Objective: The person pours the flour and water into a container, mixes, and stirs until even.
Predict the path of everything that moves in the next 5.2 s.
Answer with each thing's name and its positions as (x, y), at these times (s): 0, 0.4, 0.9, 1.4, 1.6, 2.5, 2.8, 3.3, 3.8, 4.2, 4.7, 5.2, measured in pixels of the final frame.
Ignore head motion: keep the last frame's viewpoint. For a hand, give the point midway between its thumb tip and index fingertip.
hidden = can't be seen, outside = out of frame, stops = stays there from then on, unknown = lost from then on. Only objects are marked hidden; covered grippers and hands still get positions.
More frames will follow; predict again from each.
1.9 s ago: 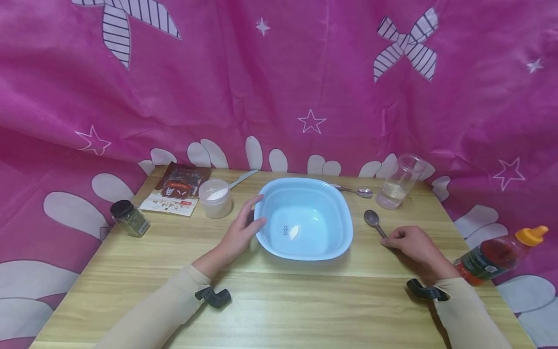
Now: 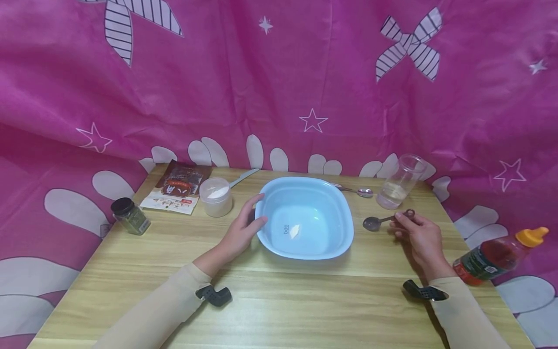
dark metal measuring spoon: (385, 219) (385, 217) (381, 198) (346, 197) (334, 200) (319, 206) (318, 207) (318, 207) (317, 208) (311, 217) (306, 209) (302, 209)
right hand: (393, 213) (391, 210) (387, 190) (347, 188) (333, 192) (315, 199) (313, 200) (312, 202) (311, 202) (303, 213) (300, 207) (298, 205)

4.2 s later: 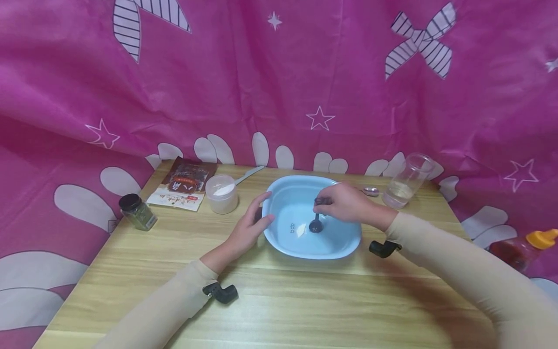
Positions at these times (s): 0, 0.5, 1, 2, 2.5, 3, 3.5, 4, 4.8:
dark metal measuring spoon: (317, 215) (312, 208) (309, 208) (309, 205) (315, 204) (317, 205) (320, 203) (321, 204) (314, 216)
right hand: (310, 212) (306, 205) (304, 203) (304, 202) (309, 199) (311, 199) (313, 197) (312, 197) (308, 206)

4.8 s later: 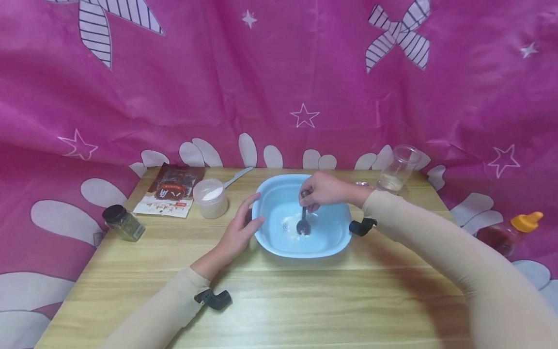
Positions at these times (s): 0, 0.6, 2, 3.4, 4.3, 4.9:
dark metal measuring spoon: (303, 214) (294, 200) (294, 212) (296, 202) (296, 210) (301, 202)
right hand: (296, 205) (287, 193) (287, 203) (290, 195) (291, 200) (294, 194)

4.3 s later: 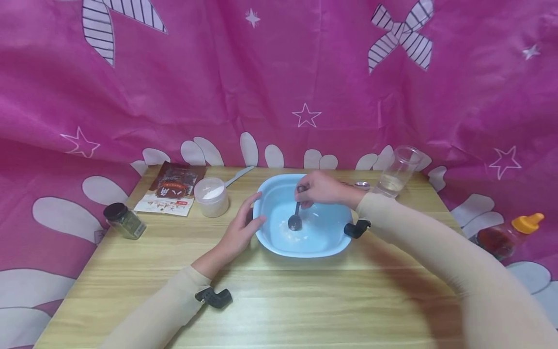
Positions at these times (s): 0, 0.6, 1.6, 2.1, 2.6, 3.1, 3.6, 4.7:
dark metal measuring spoon: (297, 209) (302, 202) (307, 204) (294, 212) (307, 210) (288, 204) (302, 216) (303, 214)

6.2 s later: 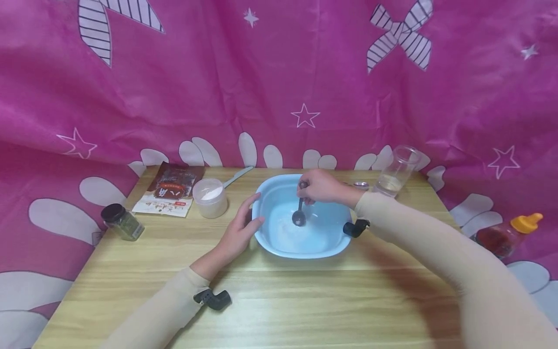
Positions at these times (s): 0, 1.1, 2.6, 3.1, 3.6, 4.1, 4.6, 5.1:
dark metal measuring spoon: (301, 206) (302, 207) (310, 197) (311, 198) (312, 200) (311, 208) (312, 214) (308, 215)
right hand: (291, 197) (296, 197) (303, 190) (305, 192) (306, 193) (305, 199) (305, 204) (302, 205)

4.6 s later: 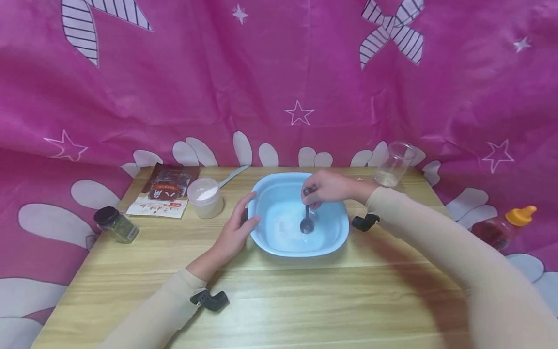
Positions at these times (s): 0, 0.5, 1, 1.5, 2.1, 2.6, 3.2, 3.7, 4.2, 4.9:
dark metal measuring spoon: (307, 212) (303, 213) (308, 215) (311, 210) (315, 210) (312, 202) (307, 199) (296, 201) (293, 217) (293, 206)
right hand: (300, 202) (297, 203) (299, 203) (301, 200) (305, 200) (305, 194) (299, 192) (290, 195) (286, 207) (286, 198)

